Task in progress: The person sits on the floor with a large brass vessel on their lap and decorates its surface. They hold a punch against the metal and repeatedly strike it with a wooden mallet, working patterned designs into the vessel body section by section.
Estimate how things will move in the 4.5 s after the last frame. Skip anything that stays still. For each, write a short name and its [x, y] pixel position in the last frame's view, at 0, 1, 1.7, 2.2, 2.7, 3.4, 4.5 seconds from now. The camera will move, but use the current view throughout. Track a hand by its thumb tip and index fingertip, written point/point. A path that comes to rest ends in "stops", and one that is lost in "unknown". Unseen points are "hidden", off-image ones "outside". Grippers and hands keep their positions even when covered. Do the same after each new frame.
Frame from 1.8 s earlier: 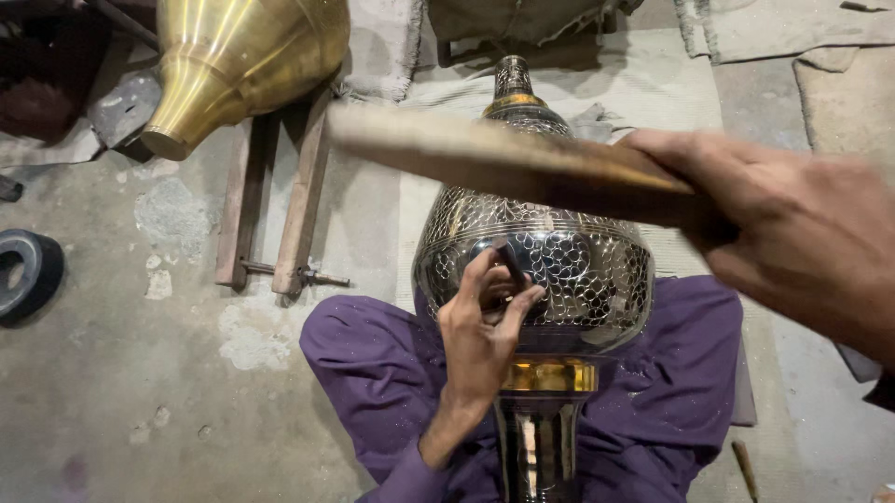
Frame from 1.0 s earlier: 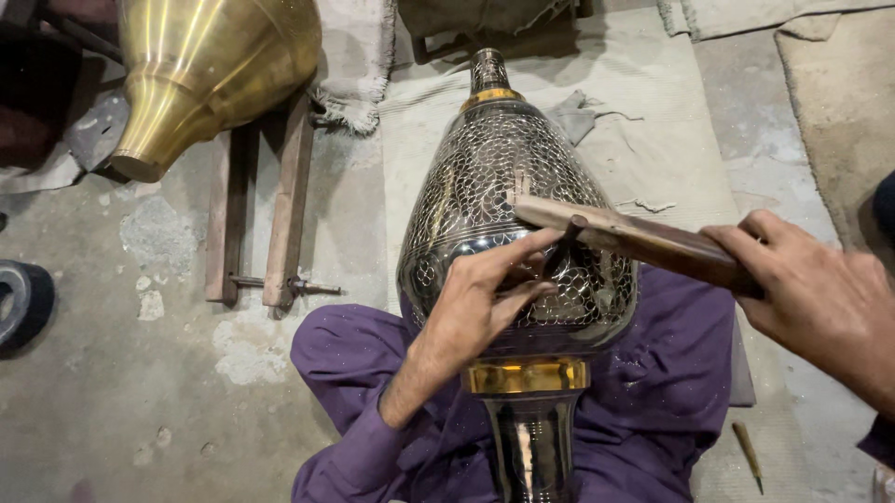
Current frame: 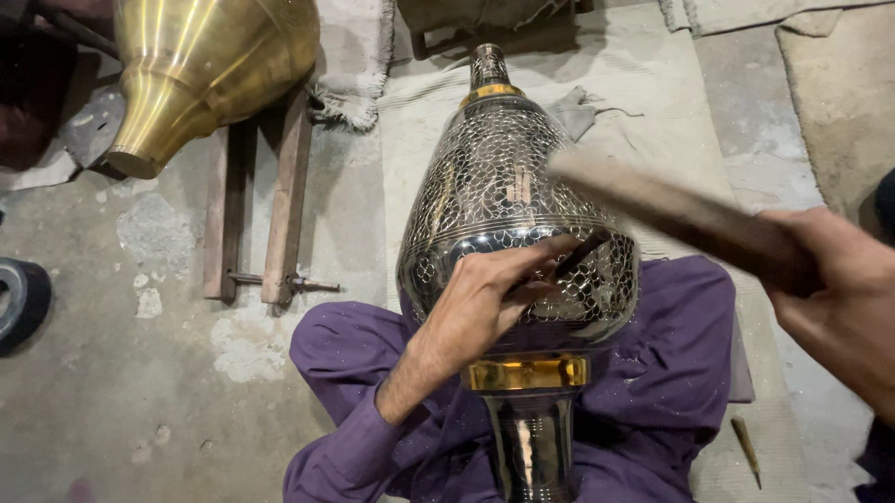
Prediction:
wooden mallet: [685, 224] [688, 274] [670, 364] [695, 333] [724, 231] [599, 218] [655, 210]
dark metal punch: [580, 254] [604, 288] [580, 329] [603, 323] [582, 277] [518, 269] [576, 263]
left hand: [550, 294]/[577, 234] [562, 308]/[607, 270] [557, 313]/[616, 321] [560, 299]/[619, 305] [541, 296]/[580, 256] [512, 294]/[510, 244] [558, 298]/[575, 247]
right hand: [764, 275]/[766, 230] [735, 329]/[745, 301] [689, 362]/[708, 349] [706, 338]/[722, 328] [759, 279]/[786, 240] [729, 222]/[677, 182] [744, 254]/[731, 195]

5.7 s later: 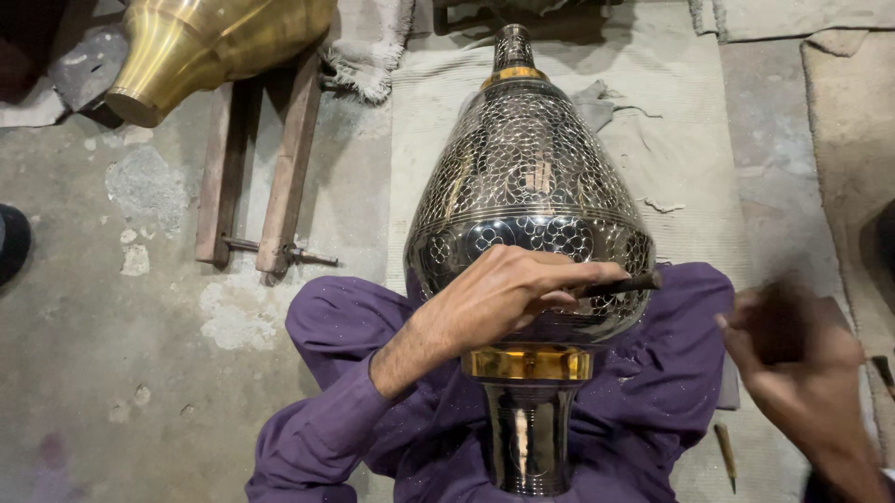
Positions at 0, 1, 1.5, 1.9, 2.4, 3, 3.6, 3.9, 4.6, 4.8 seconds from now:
wooden mallet: [780, 310] [766, 247] [635, 211] [559, 212] [500, 248] [595, 200] [845, 289] [703, 302] [754, 125] [633, 180]
dark metal punch: [618, 286] [536, 260] [493, 272] [491, 282] [495, 285] [524, 256] [599, 297] [591, 301] [546, 259] [523, 260]
left hand: [577, 300]/[623, 266] [540, 287]/[549, 237] [518, 287]/[482, 245] [517, 289]/[471, 254] [517, 290]/[483, 268] [531, 281]/[520, 235] [556, 312]/[610, 284] [541, 297]/[607, 282] [532, 288]/[537, 239] [528, 288]/[513, 244]
right hand: [720, 326]/[747, 298] [728, 325]/[758, 305] [738, 262]/[719, 191] [710, 198]/[620, 172] [608, 222]/[534, 175] [730, 209]/[668, 158] [761, 314]/[761, 263] [736, 313]/[761, 286] [749, 236]/[756, 160] [761, 218]/[719, 143]

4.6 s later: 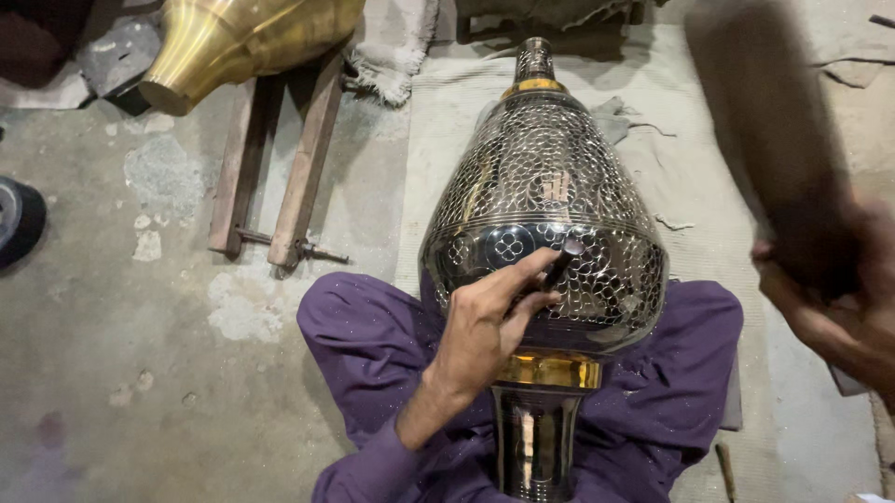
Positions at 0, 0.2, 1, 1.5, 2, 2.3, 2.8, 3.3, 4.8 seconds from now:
wooden mallet: [772, 147] [649, 195] [564, 223] [618, 198] [531, 195] [570, 214] [642, 163] [670, 226] [650, 251]
dark metal punch: [559, 267] [536, 267] [510, 288] [502, 271] [503, 268] [520, 266] [531, 262] [565, 264] [568, 275]
left hand: [543, 295]/[552, 247] [539, 294]/[527, 250] [531, 306]/[502, 271] [528, 288]/[489, 245] [531, 290]/[501, 252] [537, 285]/[517, 250] [541, 294]/[525, 243] [550, 292]/[567, 248] [535, 300]/[575, 254]
right hand: [762, 255]/[773, 181] [775, 239]/[738, 162] [741, 232]/[668, 165] [731, 178]/[653, 161] [651, 205]/[587, 155] [703, 194]/[625, 168] [764, 243]/[727, 144] [772, 277]/[743, 205] [763, 287]/[722, 225]

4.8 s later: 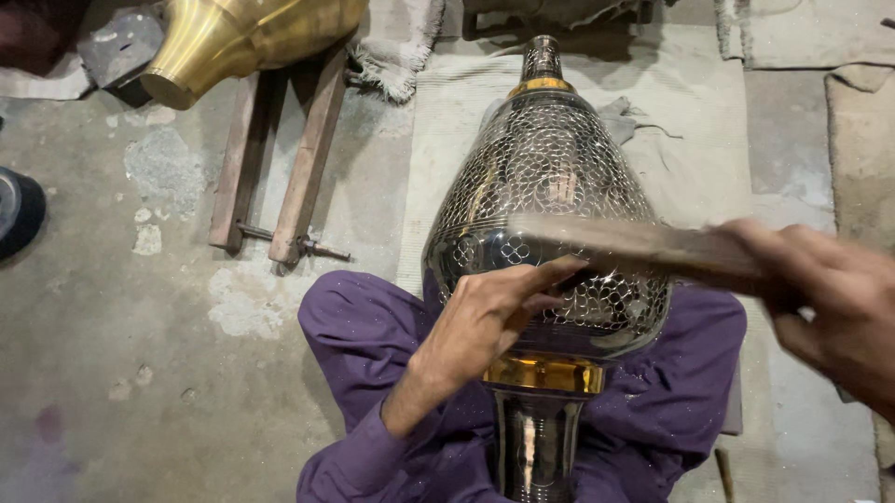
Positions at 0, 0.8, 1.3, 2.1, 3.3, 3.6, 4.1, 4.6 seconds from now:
wooden mallet: [654, 254] [606, 227] [534, 230] [541, 208] [790, 155] [690, 239] [688, 325] [695, 258]
dark metal punch: [573, 278] [508, 285] [496, 288] [504, 267] [571, 267] [584, 268] [569, 300] [591, 278]
left hand: [539, 303]/[581, 257] [528, 305]/[500, 263] [525, 303]/[484, 267] [525, 286]/[493, 241] [546, 298]/[567, 252] [552, 299]/[587, 250] [555, 313]/[593, 297] [554, 305]/[590, 260]
right hand: [769, 293]/[728, 230] [719, 218]/[646, 183] [700, 223]/[616, 180] [658, 178]/[589, 157] [747, 265]/[763, 210] [739, 302]/[748, 241] [754, 332]/[764, 308] [759, 312]/[766, 255]

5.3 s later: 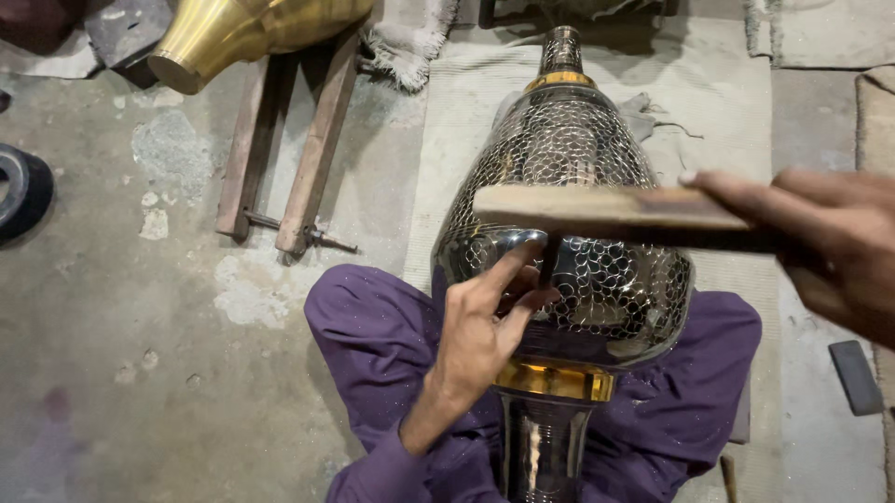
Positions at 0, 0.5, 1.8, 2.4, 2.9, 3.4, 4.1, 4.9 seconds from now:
wooden mallet: [636, 218] [596, 140] [639, 183] [554, 141] [664, 170] [852, 297] [737, 297] [852, 297]
dark metal punch: [550, 261] [523, 268] [516, 238] [516, 242] [564, 248] [598, 281] [600, 299] [606, 285]
left hand: [535, 294]/[539, 242] [535, 291]/[514, 251] [538, 269]/[511, 218] [539, 274]/[513, 228] [550, 279]/[559, 229] [561, 306]/[600, 263] [563, 312]/[615, 290] [550, 304]/[605, 264]
right hand: [775, 240]/[719, 190] [759, 200]/[713, 129] [750, 205]/[693, 156] [703, 159]/[619, 92] [766, 229]/[724, 142] [775, 307]/[791, 276] [773, 349]/[796, 292] [786, 320]/[783, 266]

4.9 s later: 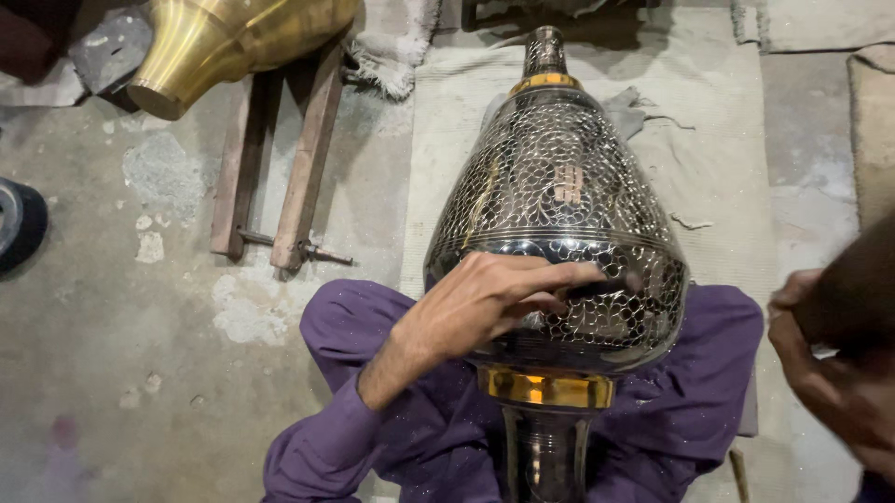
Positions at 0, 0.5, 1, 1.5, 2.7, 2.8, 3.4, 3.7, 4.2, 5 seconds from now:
wooden mallet: [853, 286] [833, 154] [695, 123] [590, 141] [542, 161] [505, 95] [674, 165] [707, 229] [765, 327] [841, 388]
dark metal punch: [601, 288] [568, 265] [528, 261] [518, 268] [502, 246] [502, 245] [554, 243] [598, 262] [612, 299] [606, 313]
left hand: [546, 310]/[598, 267] [543, 296]/[559, 244] [533, 295]/[522, 243] [530, 298]/[513, 252] [531, 274]/[493, 229] [532, 272]/[503, 228] [545, 276]/[548, 228] [562, 295]/[599, 246] [564, 312]/[615, 290] [562, 296]/[617, 296]
right hand: [788, 312]/[781, 257] [795, 256]/[756, 200] [757, 203]/[708, 134] [707, 166]/[645, 96] [655, 132]/[588, 103] [685, 141]/[604, 86] [744, 205]/[701, 150] [778, 271]/[786, 232] [754, 343]/[763, 326] [773, 355]/[795, 330]

